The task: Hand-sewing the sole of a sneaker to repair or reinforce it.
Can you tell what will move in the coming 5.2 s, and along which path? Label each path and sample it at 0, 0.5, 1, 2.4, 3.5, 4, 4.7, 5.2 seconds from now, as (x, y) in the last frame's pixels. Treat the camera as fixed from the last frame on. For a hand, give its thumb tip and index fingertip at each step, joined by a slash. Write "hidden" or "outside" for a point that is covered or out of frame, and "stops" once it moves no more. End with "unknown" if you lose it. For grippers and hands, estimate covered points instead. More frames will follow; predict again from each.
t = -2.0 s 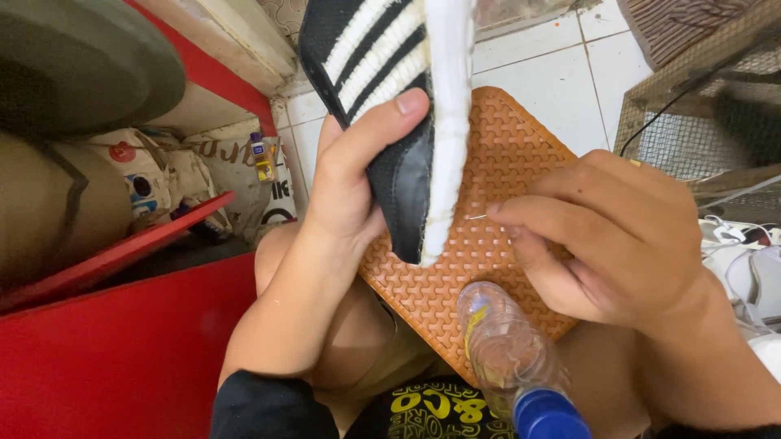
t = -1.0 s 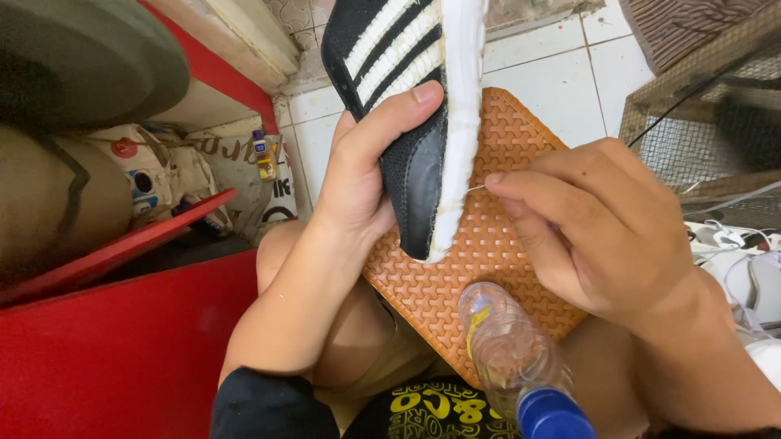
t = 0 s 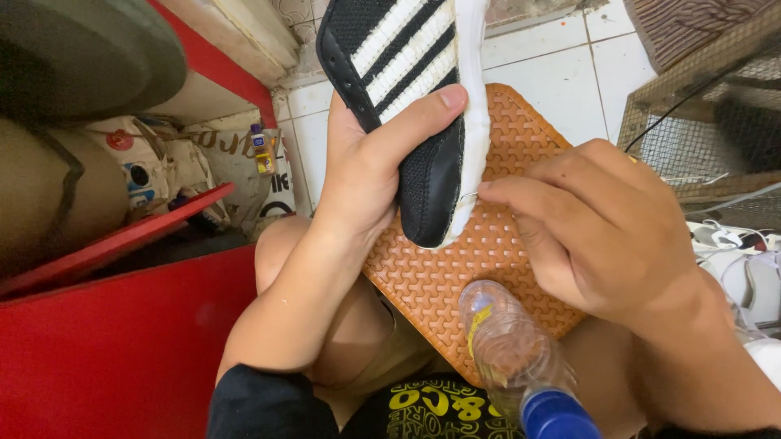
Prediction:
black sneaker with white stripes: (412, 100) (411, 101) (415, 103) (405, 99) (405, 101) (404, 100) (394, 95) (402, 95)
left hand: (459, 93)/(442, 49) (459, 94)/(438, 52) (465, 100)/(440, 60) (454, 91)/(419, 61) (455, 94)/(423, 56) (454, 93)/(418, 46) (440, 76)/(413, 59) (448, 85)/(415, 60)
right hand: (528, 186)/(490, 186) (530, 187)/(488, 190) (518, 191)/(488, 190) (523, 189)/(487, 193) (531, 189)/(486, 187) (529, 188)/(485, 189) (510, 198)/(477, 198) (527, 183)/(486, 183)

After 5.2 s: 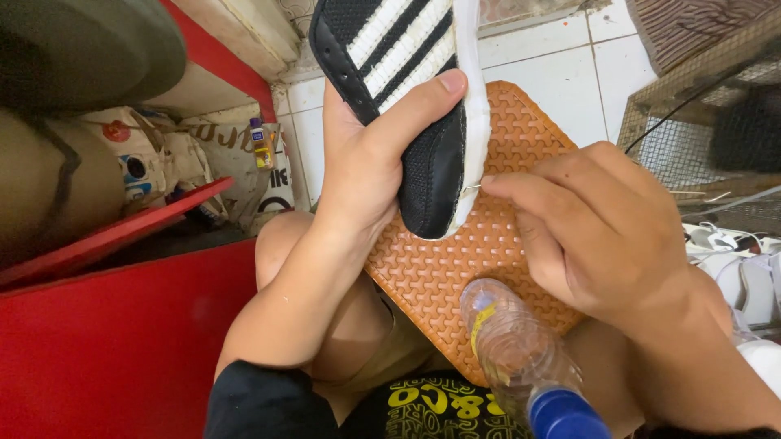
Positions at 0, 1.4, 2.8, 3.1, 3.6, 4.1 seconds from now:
right hand: (534, 182)/(493, 181) (532, 183)/(489, 184) (536, 182)/(489, 177) (518, 187)/(484, 181) (515, 195)/(484, 201) (532, 191)/(483, 194)

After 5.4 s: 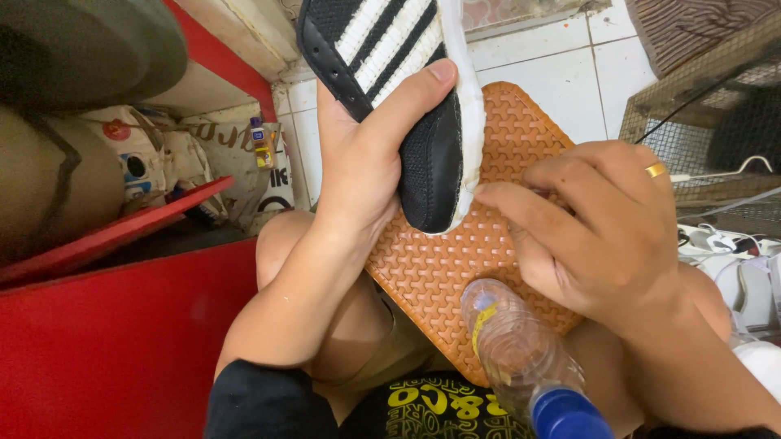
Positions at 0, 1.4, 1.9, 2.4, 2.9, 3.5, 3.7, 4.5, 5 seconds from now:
black sneaker with white stripes: (402, 83) (411, 89) (411, 89) (410, 86) (399, 80) (393, 79) (375, 75) (383, 82) (389, 84)
short piece of white thread: (467, 190) (472, 196) (473, 196) (475, 188) hidden hidden hidden (471, 169) (475, 174)
left hand: (448, 67)/(419, 50) (458, 75)/(418, 45) (457, 77)/(417, 46) (456, 71)/(405, 35) (441, 66)/(387, 24) (440, 66)/(360, 21) (419, 57)/(333, 14) (441, 81)/(328, 28) (445, 79)/(348, 29)
right hand: (522, 183)/(484, 193) (514, 189)/(486, 201) (532, 188)/(489, 199) (529, 178)/(492, 191) (530, 192)/(468, 179) (549, 182)/(490, 168) (564, 162)/(513, 148) (508, 172)/(491, 163) (511, 174)/(493, 167)

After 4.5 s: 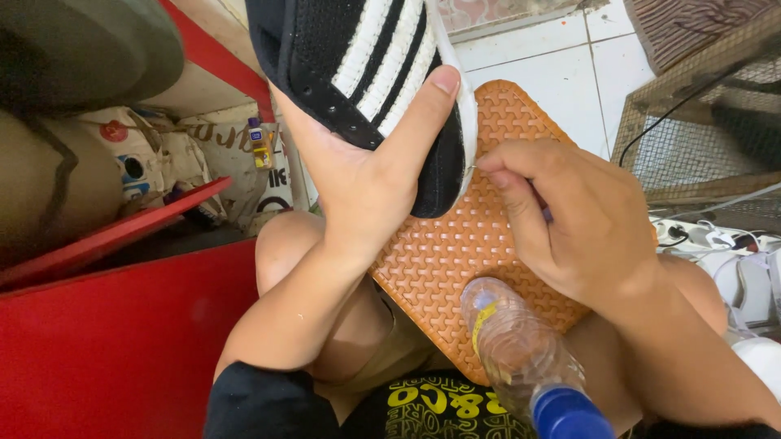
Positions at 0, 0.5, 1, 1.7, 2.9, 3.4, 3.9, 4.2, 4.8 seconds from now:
black sneaker with white stripes: (382, 80) (388, 82) (403, 86) (415, 92) (414, 91) (413, 92) (417, 92) (423, 95) (435, 98)
short piece of white thread: (471, 167) (475, 173) (473, 182) (474, 188) (478, 184) (476, 186) (477, 190) (476, 193) (482, 197)
left hand: (440, 78)/(326, 26) (444, 77)/(347, 27) (452, 73)/(390, 30) (461, 78)/(422, 48) (460, 77)/(414, 43) (460, 78)/(408, 43) (462, 77)/(409, 38) (469, 84)/(411, 39) (484, 93)/(419, 31)
right hand: (508, 170)/(491, 161) (511, 172)/(493, 165) (512, 182)/(484, 171) (516, 184)/(491, 175) (516, 180)/(493, 176) (512, 180)/(492, 175) (496, 184)/(493, 180) (488, 189)/(495, 184) (503, 195)/(506, 191)

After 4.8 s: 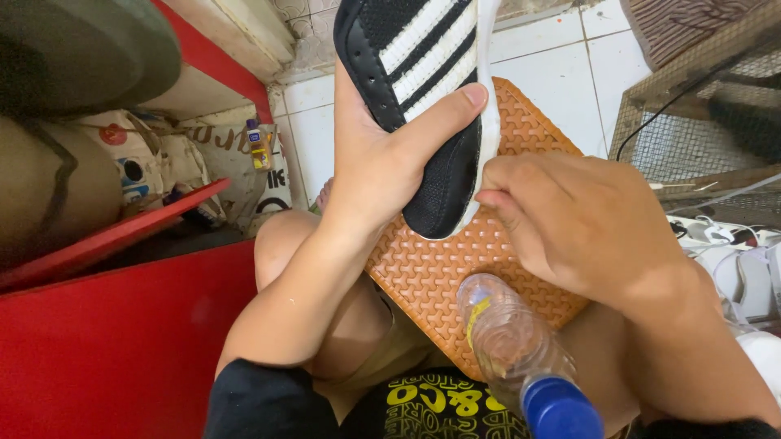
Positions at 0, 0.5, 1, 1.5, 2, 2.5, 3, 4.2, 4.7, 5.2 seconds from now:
black sneaker with white stripes: (426, 95) (413, 96) (417, 96) (410, 93) (414, 94) (411, 93) (409, 95) (395, 89) (404, 87) (406, 91)
short piece of white thread: (476, 194) (470, 191) (469, 193) (466, 190) (468, 188) (465, 189) (481, 193) hidden (502, 185) (497, 215)
left hand: (474, 90)/(409, 30) (459, 87)/(401, 33) (465, 89)/(405, 35) (456, 85)/(392, 31) (463, 86)/(385, 27) (465, 86)/(378, 20) (463, 87)/(373, 18) (443, 73)/(375, 28) (452, 72)/(404, 37) (452, 76)/(407, 34)
right hand: (496, 192)/(499, 188) (499, 194)/(488, 179) (498, 189)/(484, 181) (481, 193)/(484, 183) (482, 196)/(495, 187) (479, 189)/(493, 193) (479, 186)/(491, 193) (499, 199)/(503, 197) (520, 178)/(499, 175) (506, 191)/(504, 168)

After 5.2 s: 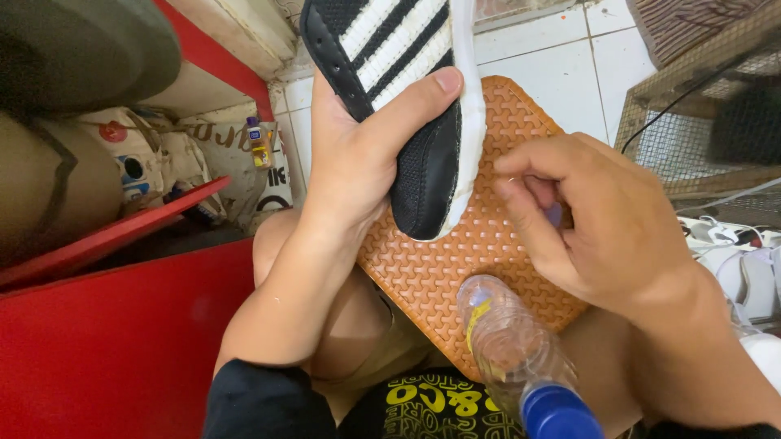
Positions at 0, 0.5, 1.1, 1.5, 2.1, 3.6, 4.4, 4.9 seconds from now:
black sneaker with white stripes: (404, 90) (403, 90) (419, 101) (423, 102) (423, 102) (413, 93) stops
short piece of white thread: (496, 216) (490, 247) hidden hidden hidden hidden hidden hidden
left hand: (450, 76)/(405, 32) (450, 75)/(405, 29) (475, 94)/(443, 53) (474, 98)/(427, 50) (476, 96)/(431, 54) (461, 80)/(405, 32) (467, 81)/(409, 37) (469, 85)/(406, 38)
right hand: (505, 192)/(503, 168) (476, 240)/(465, 220) (497, 194)/(485, 186) (503, 198)/(486, 192) (504, 196)/(485, 193) (509, 191)/(486, 185) stops

